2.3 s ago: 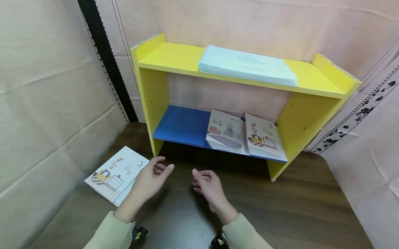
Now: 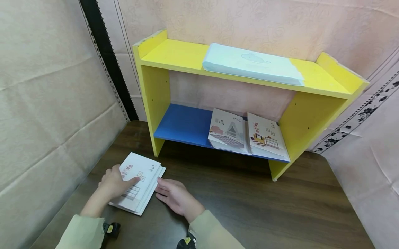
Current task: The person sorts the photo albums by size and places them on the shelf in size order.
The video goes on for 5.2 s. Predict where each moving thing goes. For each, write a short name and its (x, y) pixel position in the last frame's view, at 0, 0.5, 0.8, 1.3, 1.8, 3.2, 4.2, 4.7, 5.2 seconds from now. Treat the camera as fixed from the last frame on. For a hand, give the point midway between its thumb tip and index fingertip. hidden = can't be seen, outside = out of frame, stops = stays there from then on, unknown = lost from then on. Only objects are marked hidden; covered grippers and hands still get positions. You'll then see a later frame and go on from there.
stack of white photo albums: (136, 183) (151, 185) (157, 189) (171, 187) (179, 174) (181, 155) (186, 140) (187, 135) (188, 129)
left hand: (127, 173) (141, 180) (143, 184) (153, 182) (165, 181) (164, 161) (170, 150) (172, 144) (174, 138)
right hand: (156, 180) (166, 180) (174, 182) (185, 179) (194, 168) (189, 173) (194, 158) (195, 153) (195, 148)

